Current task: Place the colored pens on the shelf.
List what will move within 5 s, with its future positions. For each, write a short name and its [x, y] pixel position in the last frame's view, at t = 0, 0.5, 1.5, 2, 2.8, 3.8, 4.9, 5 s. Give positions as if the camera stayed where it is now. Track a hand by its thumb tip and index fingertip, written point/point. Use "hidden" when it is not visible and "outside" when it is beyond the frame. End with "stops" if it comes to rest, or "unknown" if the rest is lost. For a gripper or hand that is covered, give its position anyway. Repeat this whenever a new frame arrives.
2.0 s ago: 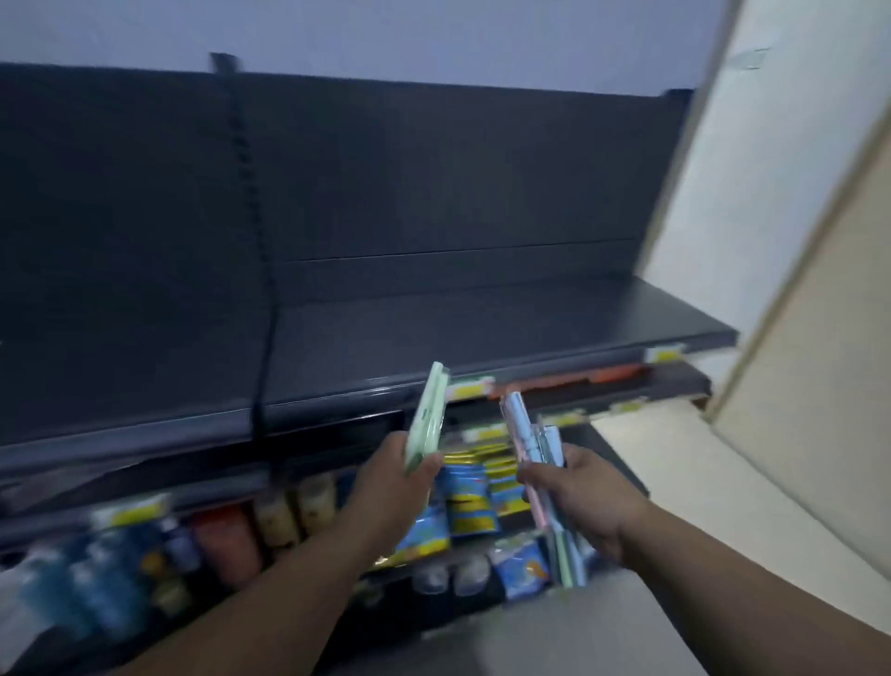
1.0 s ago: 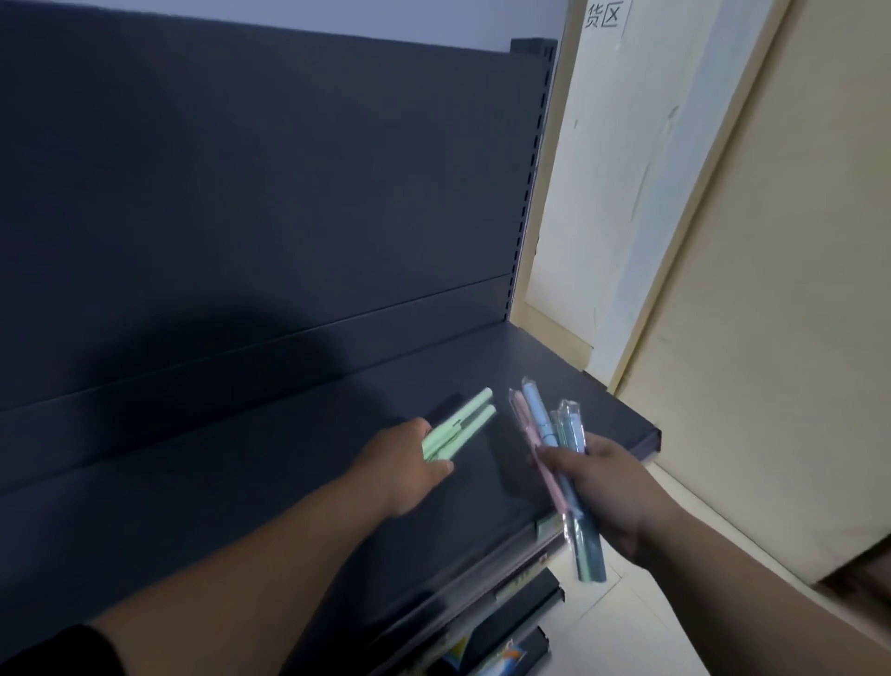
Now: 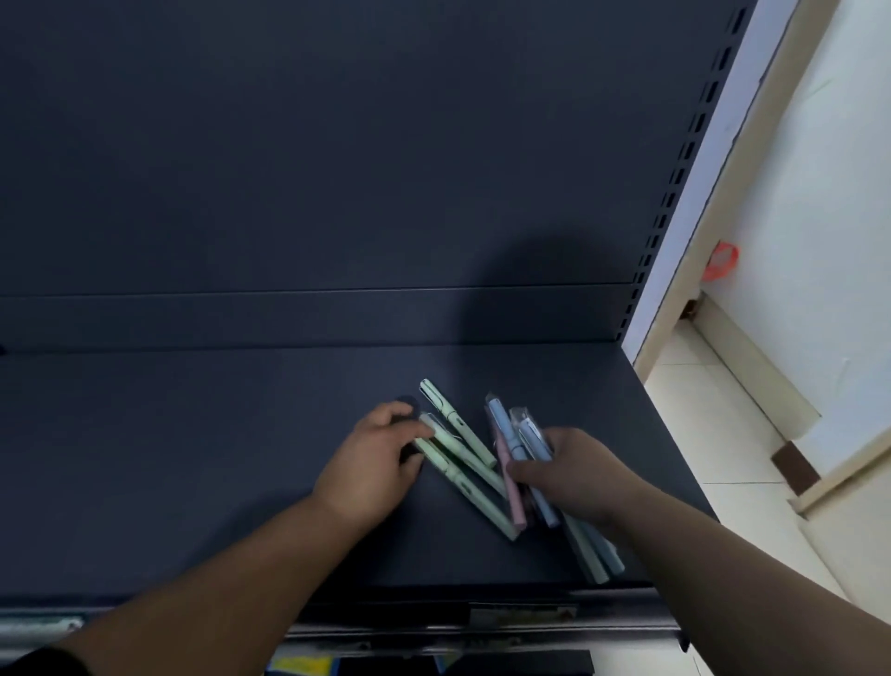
bunch of green pens: [461, 457] [456, 459] [456, 430] [463, 433] [464, 419] stops
bunch of pink, blue and green pens: [540, 478] [530, 475] [527, 449] [518, 438] [519, 426] stops
left hand: [420, 452]/[433, 424] [474, 483]/[458, 422] [499, 498]/[499, 414] [500, 493]/[502, 411] [262, 513]/[239, 455] unknown
right hand: [509, 463]/[519, 470] [501, 462]/[512, 465] [535, 421]/[545, 390] [499, 504]/[513, 398] [322, 489]/[325, 421] outside outside outside

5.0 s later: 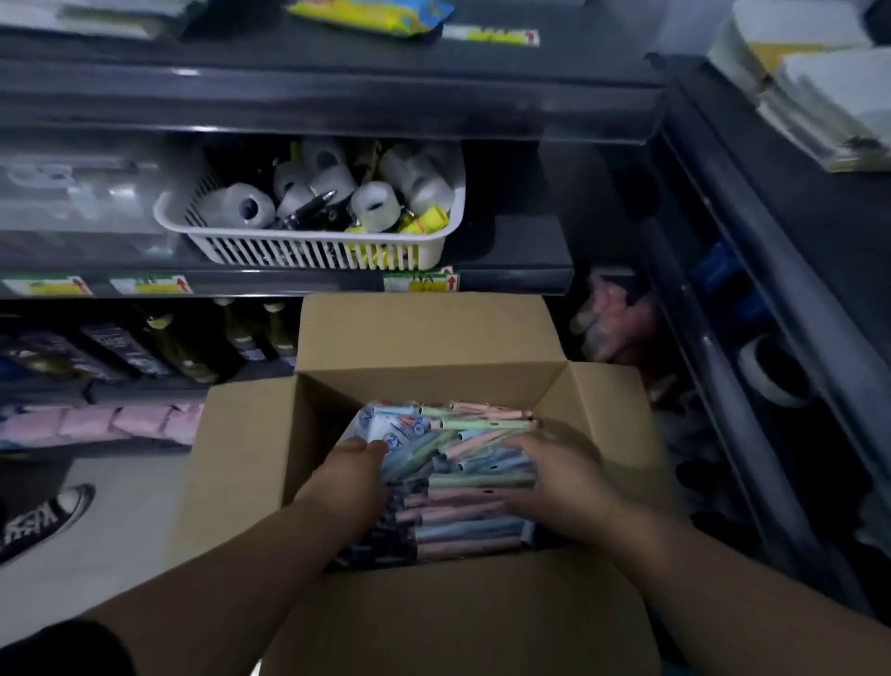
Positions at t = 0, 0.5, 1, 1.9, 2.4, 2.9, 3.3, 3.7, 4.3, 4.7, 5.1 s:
bunch of blue and pink pens: hidden hidden [510, 413] [765, 583] hidden hidden hidden hidden hidden hidden hidden
left hand: [386, 483]/[385, 438] [402, 432]/[396, 425] [431, 460]/[407, 441] [556, 466]/[549, 404] unknown
right hand: [494, 497]/[498, 433] [483, 497]/[449, 444] [499, 426]/[497, 417] [675, 482]/[661, 492] unknown

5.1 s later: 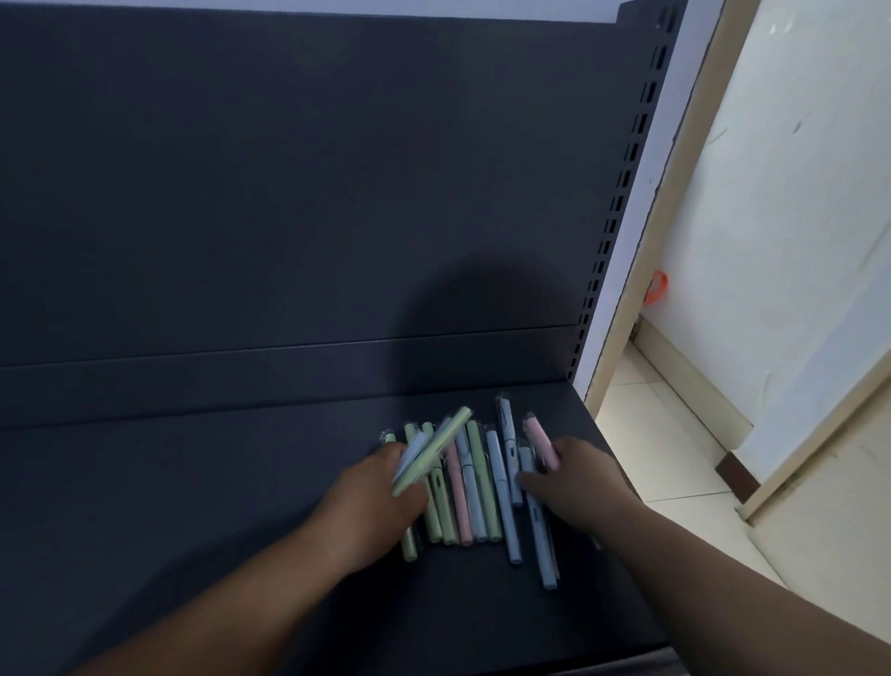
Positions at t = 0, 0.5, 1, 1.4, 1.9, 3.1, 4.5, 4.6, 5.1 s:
bunch of green and blue pens: [425, 456] [410, 456] [420, 456] [428, 460] [431, 468] [449, 479] stops
bunch of blue and pink pens: [535, 478] [518, 456] [533, 481] [531, 488] [512, 462] stops
left hand: [420, 477]/[419, 463] [403, 477]/[404, 458] [413, 475]/[410, 467] [423, 485]/[420, 479] [425, 490]/[429, 478] [406, 510]/[427, 474] [462, 559]/[441, 453] [453, 548]/[436, 446] [467, 552]/[453, 447]
right hand: [524, 468]/[543, 470] [501, 429]/[521, 416] [548, 457]/[550, 437] [510, 592]/[517, 446] [455, 449]/[483, 393] [492, 476]/[502, 479] [452, 556]/[476, 435] [471, 576]/[491, 431] [470, 524]/[464, 437]

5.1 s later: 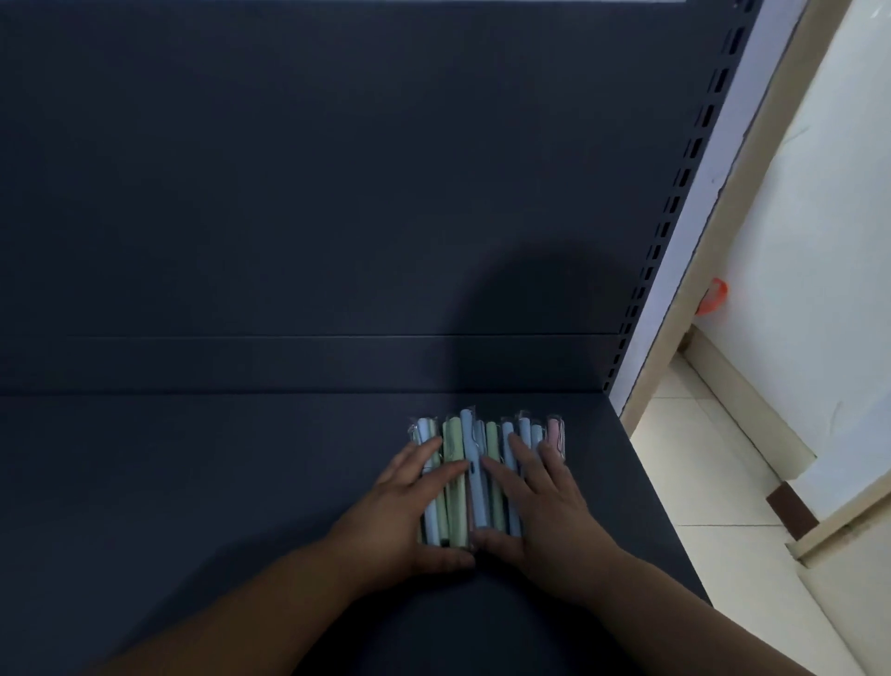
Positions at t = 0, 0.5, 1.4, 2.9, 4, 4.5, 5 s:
left hand: [477, 562]/[473, 452] [422, 567]/[404, 465] unknown
right hand: [481, 536]/[485, 441] [465, 502]/[482, 459] outside outside outside outside outside

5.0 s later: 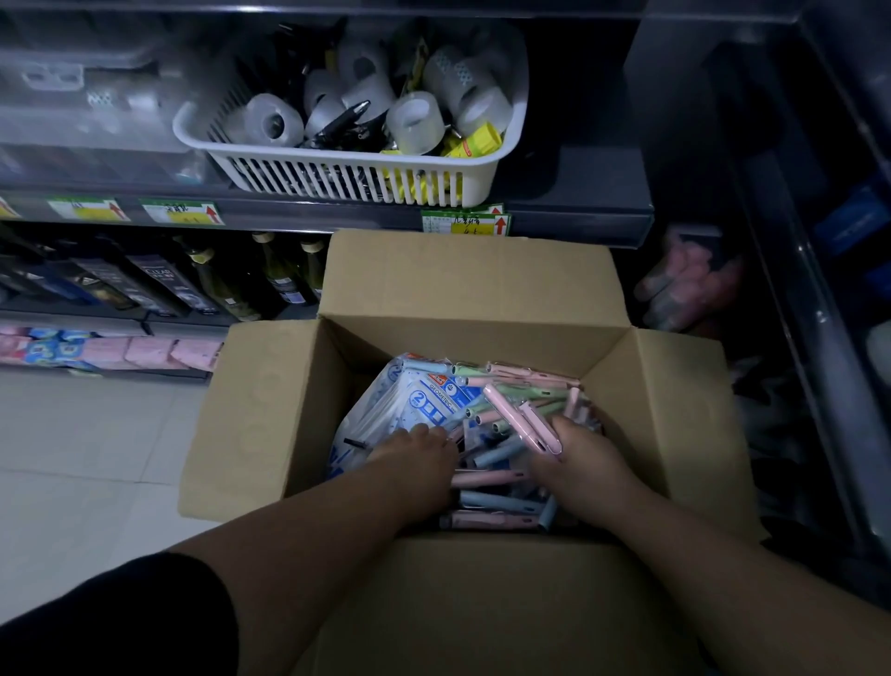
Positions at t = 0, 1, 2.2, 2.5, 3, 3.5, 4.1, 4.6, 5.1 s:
bunch of pink pens with one green: [532, 429] [588, 440] hidden hidden hidden hidden hidden hidden hidden
left hand: [451, 474]/[447, 441] [431, 419]/[408, 442] unknown
right hand: [531, 455]/[537, 454] [558, 438]/[557, 430] unknown

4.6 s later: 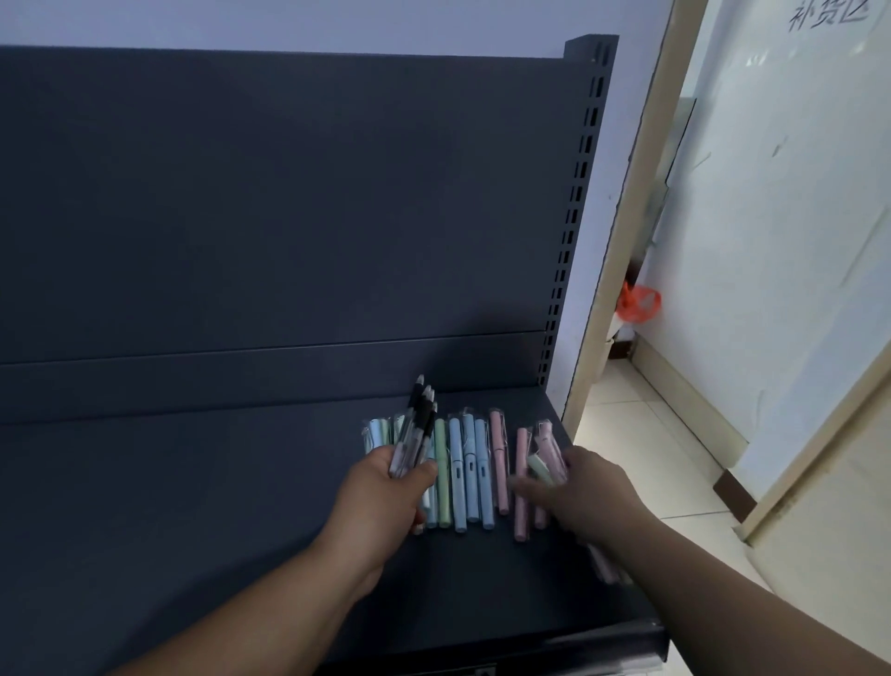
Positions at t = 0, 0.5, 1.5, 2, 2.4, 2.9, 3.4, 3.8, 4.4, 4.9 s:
bunch of pink pens with one green: [551, 485] [539, 486] [532, 484] [510, 473] [510, 449] stops
bunch of black pens: [414, 436] [405, 452] [375, 461] [393, 463] [388, 463] [262, 465] [16, 503] [111, 508] [128, 522] [138, 519]
left hand: [431, 455]/[430, 457] [424, 474]/[422, 469] [392, 481]/[393, 476] [404, 477]/[413, 497] [399, 475]/[398, 453] [271, 462]/[270, 475] outside [83, 501]/[86, 511] [124, 521]/[135, 476] [113, 600]/[158, 495]
right hand: [510, 475]/[548, 477] [521, 476]/[541, 455] [511, 500]/[540, 476] [490, 449]/[500, 427] [403, 469]/[402, 451] [261, 481]/[259, 508] [75, 497]/[75, 525] [155, 493]/[178, 493] [101, 596]/[155, 502] [120, 596]/[155, 495]

